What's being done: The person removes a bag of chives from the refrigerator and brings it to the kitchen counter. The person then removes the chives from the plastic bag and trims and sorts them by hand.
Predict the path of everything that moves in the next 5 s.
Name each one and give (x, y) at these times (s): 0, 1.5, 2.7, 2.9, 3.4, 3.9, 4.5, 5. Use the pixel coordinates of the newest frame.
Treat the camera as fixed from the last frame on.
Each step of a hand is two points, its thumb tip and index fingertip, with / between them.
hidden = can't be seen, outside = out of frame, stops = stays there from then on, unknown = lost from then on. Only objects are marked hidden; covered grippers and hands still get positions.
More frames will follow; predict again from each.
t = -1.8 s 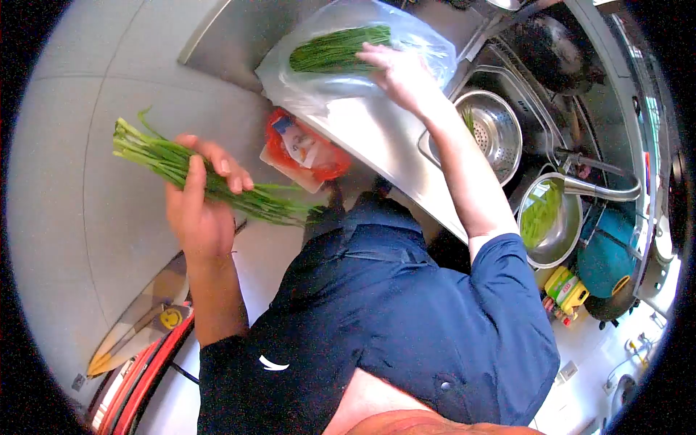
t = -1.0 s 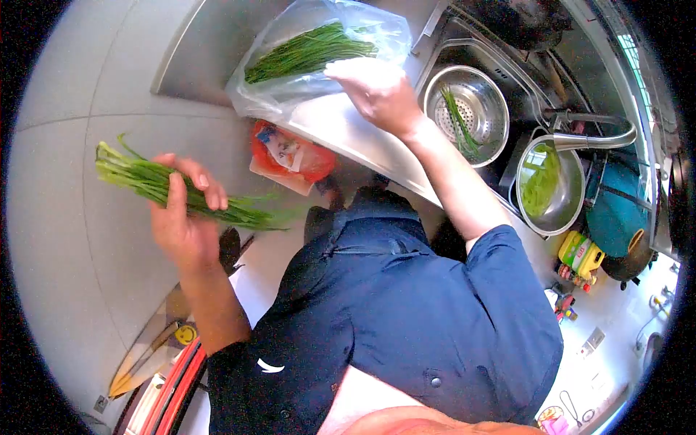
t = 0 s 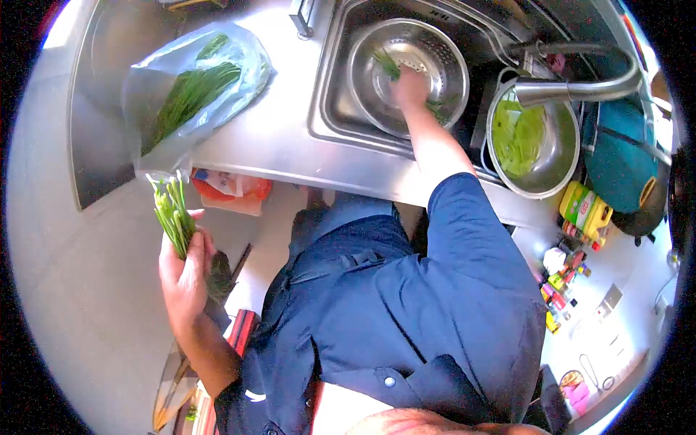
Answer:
bunch of green chives: (179, 231) (219, 208) (260, 194) (258, 194) (260, 159) (243, 143) (261, 145) (280, 180)
left hand: (197, 232)/(197, 213) (184, 169)/(227, 159) (239, 143)/(268, 137) (238, 146)/(266, 138) (217, 106)/(246, 97) (219, 97)/(233, 87) (234, 117)/(233, 92) (247, 140)/(264, 112)
right hand: (392, 81)/(402, 69) (192, 107)/(170, 133) (224, 76)/(201, 98) (208, 94)/(187, 113) (270, 105)/(267, 99) (251, 193)/(263, 174) (246, 156)/(259, 131) (244, 118)/(247, 100)

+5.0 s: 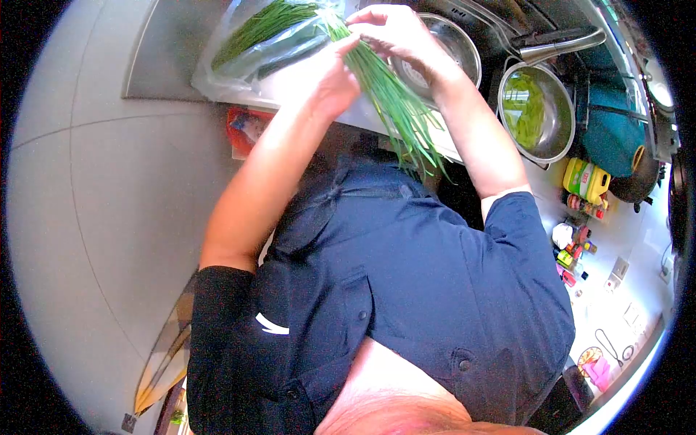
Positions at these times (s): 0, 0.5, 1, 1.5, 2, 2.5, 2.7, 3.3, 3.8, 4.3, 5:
bunch of green chives: (375, 78) (365, 71) (358, 73) (352, 70) (350, 72) (349, 73) (349, 73) (360, 86) (357, 86) (360, 91) (340, 98)
left hand: (362, 36)/(373, 26) (341, 33)/(357, 32) (326, 42)/(336, 38) (325, 50)/(333, 43) (328, 62)/(331, 47) (332, 68)/(339, 49) (333, 68)/(339, 49) (336, 60)/(345, 50) (345, 59)/(357, 57) (348, 66)/(350, 49) (321, 73)/(323, 63)
right hand: (353, 28)/(350, 22) (378, 76)/(379, 68) (383, 88)/(386, 81) (369, 89)/(375, 84) (364, 89)/(371, 85) (354, 83)/(358, 76) (354, 82)/(357, 74) (369, 60)/(373, 58) (346, 54)/(348, 48) (340, 58)/(338, 48) (332, 32)/(332, 28)

